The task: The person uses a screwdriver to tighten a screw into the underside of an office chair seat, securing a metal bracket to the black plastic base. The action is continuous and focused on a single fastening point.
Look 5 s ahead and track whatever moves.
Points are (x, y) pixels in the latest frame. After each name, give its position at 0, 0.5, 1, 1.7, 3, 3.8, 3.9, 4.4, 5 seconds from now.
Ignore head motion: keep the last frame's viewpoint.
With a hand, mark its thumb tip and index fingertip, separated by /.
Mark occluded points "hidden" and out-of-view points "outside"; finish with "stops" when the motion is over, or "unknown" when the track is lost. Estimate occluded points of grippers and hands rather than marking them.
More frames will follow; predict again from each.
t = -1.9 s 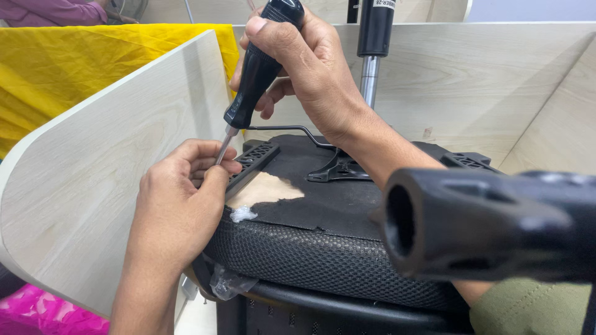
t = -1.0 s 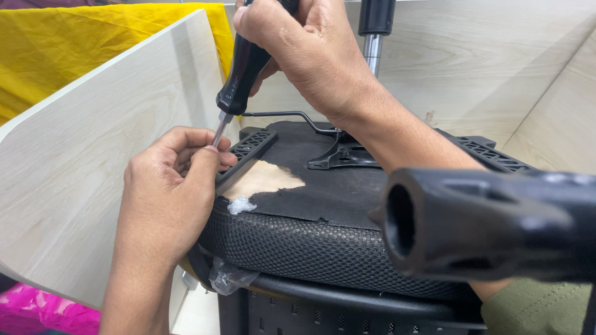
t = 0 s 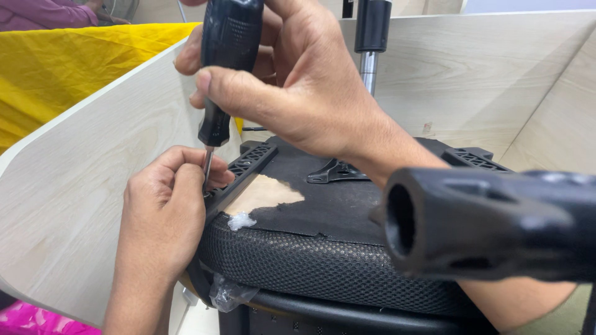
black-handled screwdriver: (218, 107) (236, 103) (217, 120) (229, 104) (229, 100) (225, 99) (223, 100) (235, 103) (213, 95)
small silver screw: (207, 195) (202, 200) (196, 206) (201, 193) hidden (209, 191) (206, 192) stops
left hand: (192, 164)/(221, 167) (194, 174)/(218, 182) (176, 173)/(196, 158) (197, 181)/(207, 170) (214, 177)/(229, 168) (217, 176)/(227, 169) (208, 161)/(227, 172) (196, 89)/(238, 119) (187, 87)/(211, 143)
right hand: (209, 82)/(207, 23) (223, 114)/(229, 61) (200, 43)/(210, 38) (228, 28)/(217, 59) outside/(217, 46) (240, 19)/(213, 36) (243, 31)/(215, 39) outside/(235, 50) (199, 32)/(190, 71)

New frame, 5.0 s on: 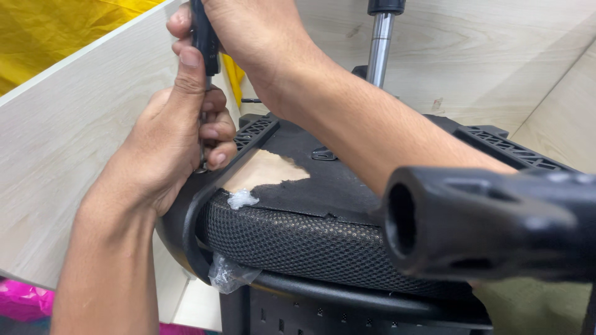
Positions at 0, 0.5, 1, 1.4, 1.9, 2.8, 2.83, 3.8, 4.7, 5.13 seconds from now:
black-handled screwdriver: (210, 60) (189, 59) (176, 54) (185, 56) stops
left hand: (178, 46)/(208, 116) (111, 36)/(193, 113) (127, 35)/(183, 117) (208, 68)/(186, 119) (211, 77)/(192, 122) (215, 88)/(200, 126) (215, 88)/(200, 127) (219, 85)/(194, 130) (219, 89)/(198, 128) (216, 91)/(198, 135)
right hand: outside/(181, 30) outside/(176, 16) outside/(143, 25) outside/(160, 16) (138, 5)/(154, 33) outside/(168, 48) outside/(174, 46) (90, 1)/(149, 42) outside/(148, 37) outside/(158, 24)

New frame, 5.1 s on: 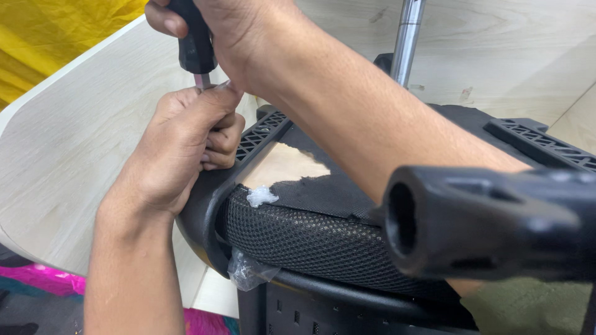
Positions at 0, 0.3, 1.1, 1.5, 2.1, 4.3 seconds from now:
black-handled screwdriver: (197, 51) (198, 51) (181, 49) (201, 52) (192, 57) (194, 61)
left hand: (231, 84)/(213, 130) (235, 83)/(211, 130) (224, 84)/(203, 137) (238, 95)/(215, 141) (238, 92)/(210, 139) (245, 78)/(211, 127)
right hand: outside/(173, 14) outside/(162, 6) outside outside outside outside/(163, 3)

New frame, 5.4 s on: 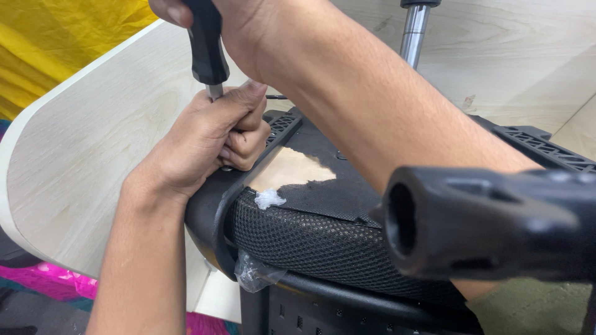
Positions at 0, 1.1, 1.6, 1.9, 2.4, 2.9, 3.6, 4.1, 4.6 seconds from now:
black-handled screwdriver: (209, 61) (199, 69) (205, 60) (207, 59) (210, 61) (207, 55) (206, 55) (213, 60) (207, 59)
right hand: outside/(184, 21) outside/(190, 16) outside/(182, 16) outside/(184, 23) outside/(195, 27) outside/(203, 30) outside/(205, 30) outside/(205, 27) outside/(190, 18)

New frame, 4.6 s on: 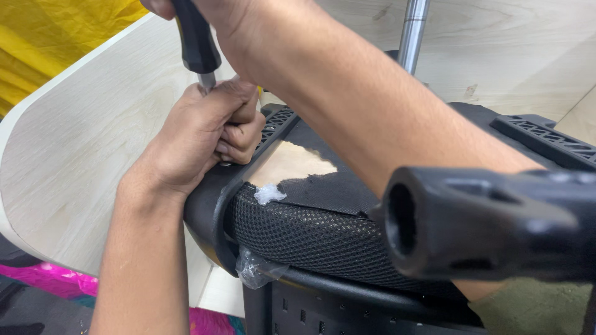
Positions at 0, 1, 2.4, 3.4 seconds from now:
black-handled screwdriver: (199, 51) (196, 49) (192, 55) (194, 69)
left hand: (251, 75)/(223, 118) (244, 69)/(217, 117) (246, 65)/(210, 110) (259, 83)/(220, 123)
right hand: outside/(182, 10) (426, 69)/(390, 105) outside outside

